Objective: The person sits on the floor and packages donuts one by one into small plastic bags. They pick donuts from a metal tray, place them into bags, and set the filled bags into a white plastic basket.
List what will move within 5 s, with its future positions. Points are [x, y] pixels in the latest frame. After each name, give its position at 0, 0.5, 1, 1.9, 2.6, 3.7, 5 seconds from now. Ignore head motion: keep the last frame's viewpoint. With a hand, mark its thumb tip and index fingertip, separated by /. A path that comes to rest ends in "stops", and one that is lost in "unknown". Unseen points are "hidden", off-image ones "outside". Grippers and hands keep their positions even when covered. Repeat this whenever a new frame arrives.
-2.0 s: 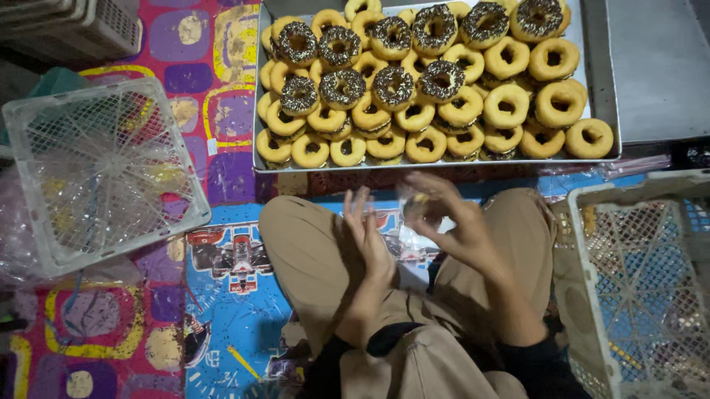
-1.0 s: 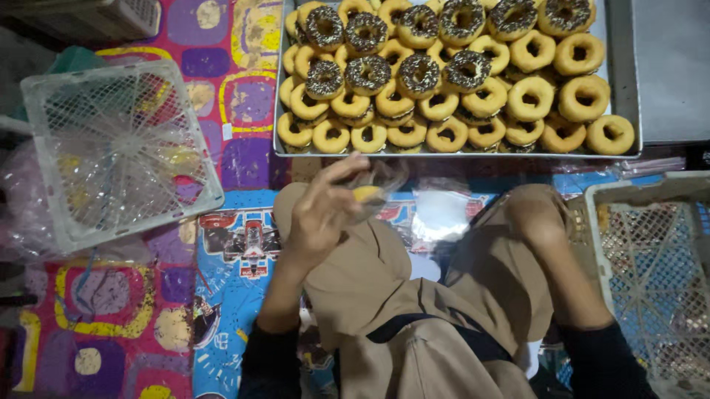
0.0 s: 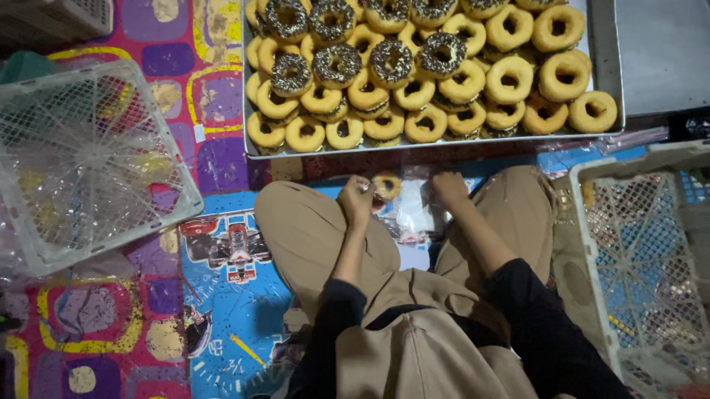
chocolate sprinkle donut: [442, 54] [442, 54] [442, 54] [385, 187] [413, 244] [353, 231] [374, 197]
small clear plastic bag: [419, 202] [442, 205] [350, 176] [384, 183] [414, 225] [360, 219] [374, 197]
left hand: [371, 189]/[361, 183] [453, 199]/[462, 193] [323, 153]/[332, 150] [338, 170]/[354, 147] [407, 188]/[417, 177] [349, 195]/[345, 183] [416, 186]/[410, 173]
right hand: [436, 191]/[439, 188] [458, 216]/[447, 200] [426, 127]/[451, 83] [393, 210]/[428, 150] [431, 212]/[419, 161] [445, 213]/[445, 166] [432, 202]/[430, 202]

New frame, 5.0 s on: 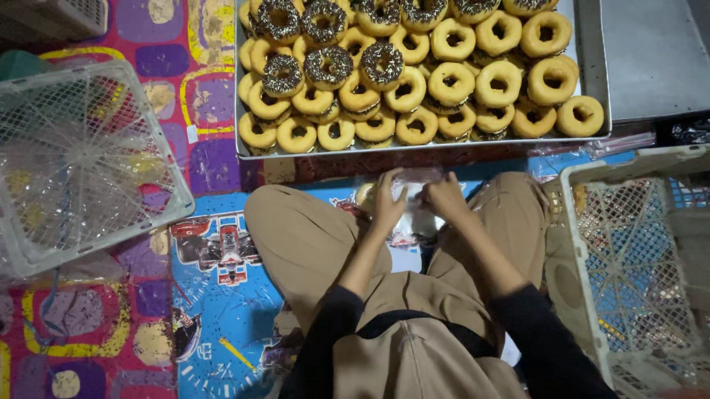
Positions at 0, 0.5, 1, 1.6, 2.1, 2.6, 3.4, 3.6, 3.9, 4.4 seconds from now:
chocolate sprinkle donut: [382, 64] [382, 64] [382, 64] [376, 68] [353, 169] [408, 237] [342, 247] [358, 261] [333, 197] [373, 199]
small clear plastic bag: [419, 205] [431, 201] [497, 207] [315, 172] [355, 163] [406, 222] [340, 237] [358, 247] [333, 191] [374, 201]
left hand: [410, 187]/[404, 174] [426, 200]/[425, 195] [444, 183]/[438, 170] [279, 164]/[295, 154] [343, 167]/[325, 129] [411, 204]/[403, 193] [333, 232]/[328, 231] [335, 222]/[332, 217] [301, 193]/[300, 192] [360, 206]/[343, 200]
right hand: [426, 203]/[424, 204] [469, 222]/[464, 209] [452, 220]/[453, 187] [373, 98]/[411, 43] [378, 199]/[395, 135] [432, 208]/[433, 168] [441, 209]/[436, 179] [406, 258]/[392, 210] [354, 187]/[353, 195] [375, 211]/[383, 217]

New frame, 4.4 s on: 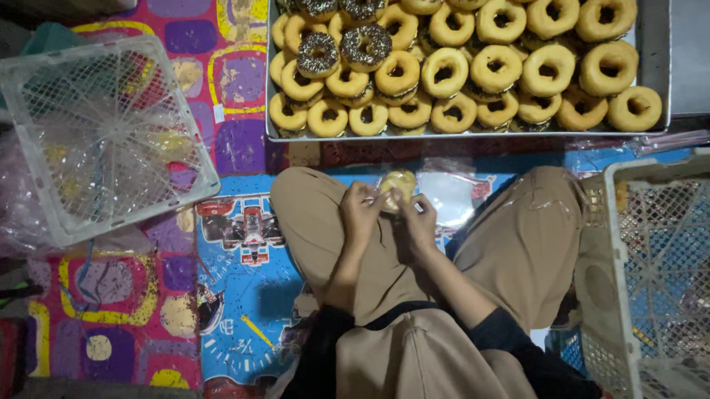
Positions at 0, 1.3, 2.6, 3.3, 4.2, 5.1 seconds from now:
chocolate sprinkle donut: [365, 47] [365, 47] [365, 47] [365, 47] [373, 85] [440, 223]
small clear plastic bag: hidden hidden [452, 189] [447, 182] [311, 152] [440, 221]
left hand: [382, 196]/[366, 189] [464, 187]/[474, 190] [428, 189]/[429, 187] [451, 197]/[454, 182] [288, 148]/[300, 130] [433, 181]/[427, 175]
right hand: [397, 202]/[405, 208] [640, 169]/[697, 164] [458, 202]/[457, 201] [442, 210]/[430, 192] [375, 124]/[418, 30] [462, 188]/[455, 134]

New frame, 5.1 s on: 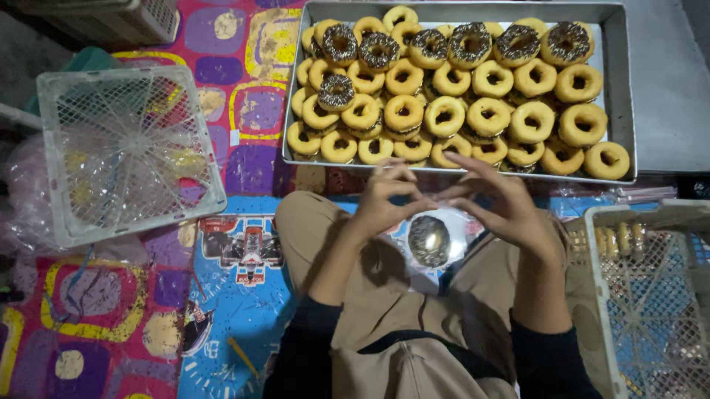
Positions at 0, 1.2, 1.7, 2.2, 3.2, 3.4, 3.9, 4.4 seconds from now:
chocolate sprinkle donut: [428, 239] [346, 237] [399, 208] stops
chocolate sprinkle donut: [336, 91] [336, 91] [336, 91] [336, 91] [360, 194] [340, 185] [416, 244] [433, 197]
small clear plastic bag: [428, 232] [345, 239] [398, 210] stops
small clear plastic bag: hidden hidden [430, 227] [446, 233] [336, 192] [341, 185] [416, 236] [431, 200]
left hand: [424, 205]/[419, 200] [327, 235]/[324, 237] [391, 209]/[384, 196] [469, 252]/[467, 243] [300, 186]/[311, 159] [310, 188]/[313, 150] [410, 203]/[410, 193] [427, 216]/[423, 205]
right hand: [449, 210]/[444, 163] [366, 235]/[367, 244] [443, 220]/[446, 221] [457, 247]/[453, 220] [353, 217]/[394, 147] [358, 202]/[381, 138] [434, 216]/[423, 163] [437, 235]/[436, 215]

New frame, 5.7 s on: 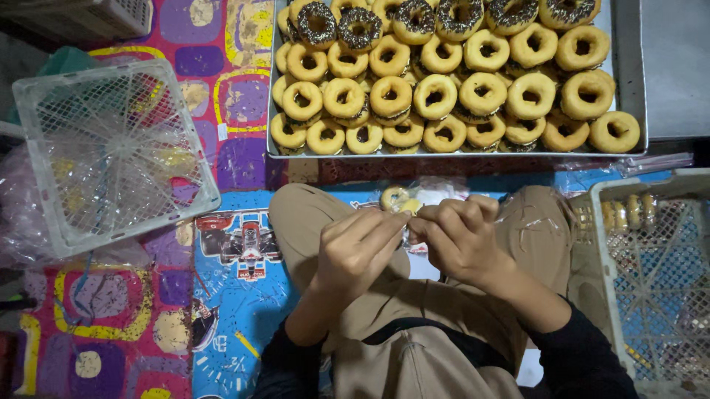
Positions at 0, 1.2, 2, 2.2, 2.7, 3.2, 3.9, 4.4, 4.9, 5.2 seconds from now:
chocolate sprinkle donut: [409, 208] [356, 239] [389, 206] [394, 200] stops
chocolate-topped yellow donut: [588, 95] [588, 95] [588, 95] [588, 95] [588, 95] [588, 95] [590, 95] [420, 181] [445, 234] [465, 194]
small clear plastic bag: [409, 211] [357, 231] [387, 206] [393, 199] stops
small clear plastic bag: hidden hidden hidden [430, 216] [447, 209] [550, 220] [397, 175] [417, 178] [442, 223] [457, 196]
left hand: [398, 228]/[402, 214] [342, 194]/[337, 193] [373, 204]/[362, 206] [386, 195]/[375, 183] [449, 203]/[444, 192] [531, 234]/[529, 210] [373, 151]/[396, 144] [399, 169]/[398, 135] [432, 188]/[441, 178] [453, 211]/[439, 200]
right hand: [416, 228]/[419, 224] [449, 231]/[446, 193] [446, 208]/[449, 205] [444, 205]/[448, 200] [466, 219]/[462, 213] [511, 209]/[519, 187] [576, 106]/[621, 73] [441, 206]/[495, 153] [458, 223]/[499, 143] [478, 213]/[499, 166]

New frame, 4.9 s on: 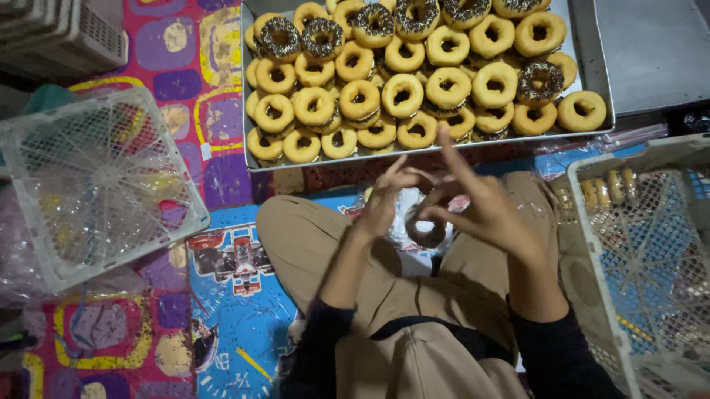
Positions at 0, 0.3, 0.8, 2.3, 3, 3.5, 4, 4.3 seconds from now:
chocolate-topped yellow donut: [426, 225] [437, 182] [392, 188] [314, 238] [380, 201] outside [685, 165] [683, 171]
small clear plastic bag: [424, 215] [432, 186] [396, 192] [314, 239] [380, 201] outside [685, 166] [683, 171]
left hand: [408, 181]/[417, 170] [426, 201]/[411, 191] [402, 207]/[399, 202] [299, 241]/[301, 246] [377, 183]/[373, 185] [462, 193]/[471, 192] [422, 192]/[439, 201] [402, 198]/[419, 205]
right hand: [434, 212]/[460, 130] [450, 199]/[461, 151] [441, 211]/[440, 199] [347, 232]/[350, 238] [380, 198]/[402, 192] [686, 182]/outside [664, 169]/[702, 159] [668, 183]/[688, 188]

